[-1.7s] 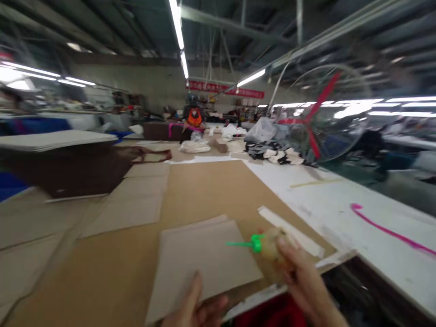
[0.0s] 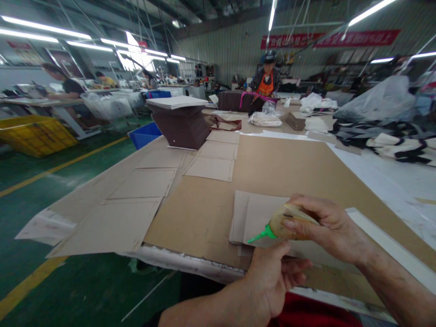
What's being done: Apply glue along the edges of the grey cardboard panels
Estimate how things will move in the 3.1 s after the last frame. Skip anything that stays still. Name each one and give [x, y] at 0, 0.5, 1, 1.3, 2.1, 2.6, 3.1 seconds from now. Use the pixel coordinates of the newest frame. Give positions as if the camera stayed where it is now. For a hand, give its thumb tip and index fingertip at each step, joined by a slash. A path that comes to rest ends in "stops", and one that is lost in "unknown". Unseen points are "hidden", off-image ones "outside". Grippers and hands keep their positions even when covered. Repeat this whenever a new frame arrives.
glue bottle with green nozzle: [287, 223] [280, 219] [279, 201] [277, 198] [276, 184] [283, 187] [298, 186]
right hand: [283, 221]/[284, 224] [277, 215]/[279, 220] [275, 199]/[276, 201] [274, 196]/[276, 200] [273, 182]/[277, 187] [280, 186]/[283, 191] [292, 183]/[303, 188]

